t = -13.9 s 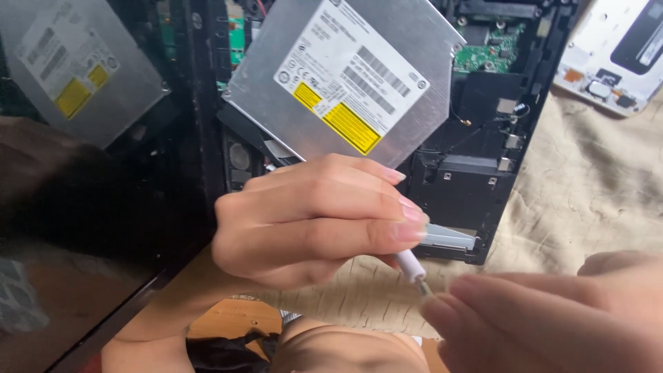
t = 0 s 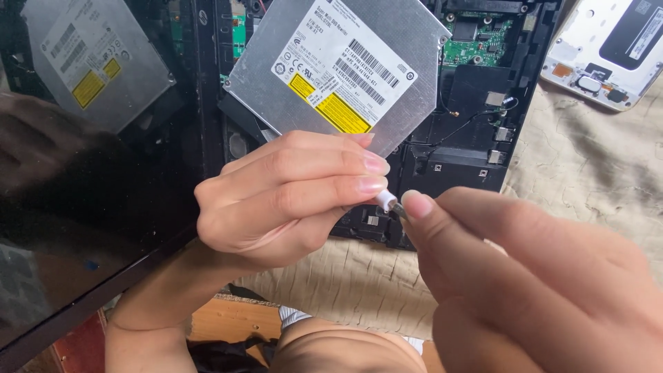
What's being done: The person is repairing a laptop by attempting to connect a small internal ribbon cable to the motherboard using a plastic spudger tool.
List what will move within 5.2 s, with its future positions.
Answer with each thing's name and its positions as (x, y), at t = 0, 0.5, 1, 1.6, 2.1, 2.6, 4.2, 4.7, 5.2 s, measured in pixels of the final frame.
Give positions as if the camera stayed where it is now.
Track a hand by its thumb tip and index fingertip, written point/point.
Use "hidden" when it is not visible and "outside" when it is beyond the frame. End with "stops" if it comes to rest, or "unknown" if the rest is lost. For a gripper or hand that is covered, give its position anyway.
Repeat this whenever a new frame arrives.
white plastic screwdriver handle: (384, 199) (402, 203) (398, 201) (385, 188) (368, 223) (362, 203) (327, 232) (339, 223) (349, 204)
small metal screwdriver bit: hidden hidden (431, 204) (421, 219) (411, 232) (409, 206) hidden hidden (403, 219)
left hand: (374, 187)/(375, 187) (364, 201)/(393, 192) (373, 197)/(385, 193) (376, 192)/(378, 181) (368, 209)/(376, 210) (363, 186)/(364, 180) (325, 189)/(340, 184) (334, 182)/(349, 180) (336, 168)/(348, 165)

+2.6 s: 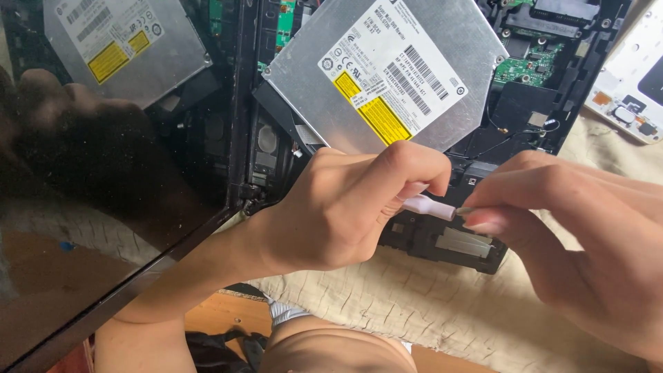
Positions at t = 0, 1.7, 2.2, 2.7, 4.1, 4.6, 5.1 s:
white plastic screwdriver handle: (425, 206) (397, 235) (412, 227) (421, 207) (426, 233) (424, 220) (423, 223)
small metal screwdriver bit: (462, 212) hidden hidden (449, 224) (456, 250) (450, 234) (449, 238)
left hand: (423, 189)/(437, 183) (397, 189)/(412, 186) (408, 182)/(424, 182) (409, 169)/(423, 167) (417, 198)/(435, 191) (413, 183)/(431, 182) (414, 195)/(433, 187)

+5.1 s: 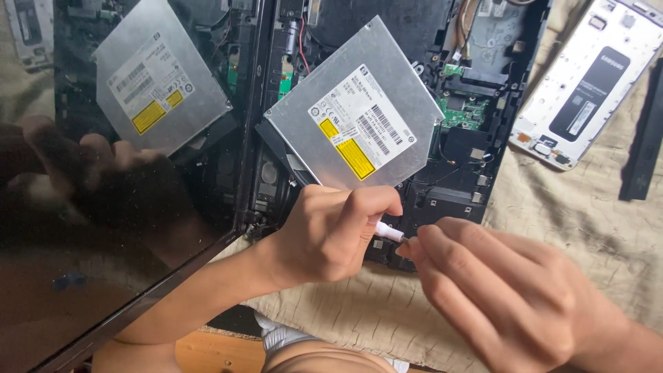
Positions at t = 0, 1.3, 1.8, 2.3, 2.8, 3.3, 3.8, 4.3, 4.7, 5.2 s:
white plastic screwdriver handle: (387, 231) (387, 233) (389, 233) (396, 238) (393, 234) (392, 233) (391, 230) (384, 228) (381, 234) (399, 254)
left hand: (381, 211)/(391, 202) (377, 204)/(390, 197) (384, 213)/(388, 215) (390, 221)/(392, 221) (393, 221)/(392, 216) (387, 212)/(392, 212) (382, 207)/(388, 203) (390, 219)/(391, 205) (402, 241)/(397, 215) (426, 264)/(389, 246)
right hand: (413, 259)/(433, 263) (414, 258)/(428, 260) (426, 256)/(428, 251) (428, 243)/(427, 242) (440, 243)/(425, 241) (426, 265)/(425, 245) (435, 247)/(426, 234) (423, 266)/(421, 243) (421, 274)/(423, 247) (416, 264)/(428, 261)

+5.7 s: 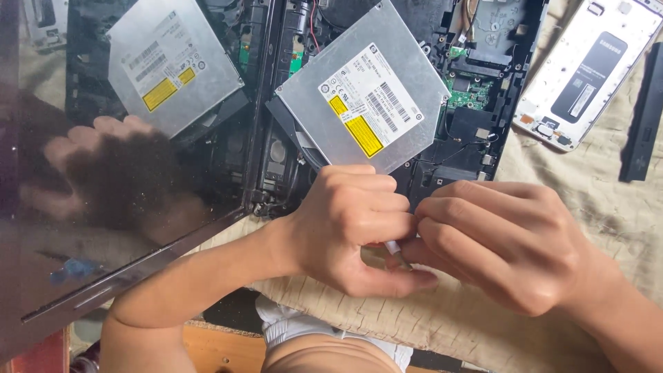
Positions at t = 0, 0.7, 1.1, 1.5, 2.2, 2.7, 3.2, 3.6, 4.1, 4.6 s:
white plastic screwdriver handle: (392, 247) (369, 227) (369, 231) (371, 227) stops
small metal screwdriver bit: (405, 263) (381, 247) (381, 251) (384, 244) (387, 236) stops
left hand: (432, 268)/(382, 249) (368, 245)/(358, 236) (357, 255)/(355, 239) (364, 253)/(357, 235) (367, 237)/(366, 231) (368, 239)/(368, 234) (368, 240)/(370, 232) (369, 238)/(367, 232) (369, 237)/(367, 231) (365, 235)/(363, 233)
right hand: (402, 246)/(430, 235) (398, 236)/(421, 219) (378, 268)/(402, 251) (393, 254)/(393, 249) (397, 255)/(399, 237) (395, 259)/(400, 240) (392, 252)/(400, 236) (393, 268)/(399, 239) (393, 262)/(399, 243) (393, 269)/(395, 247)

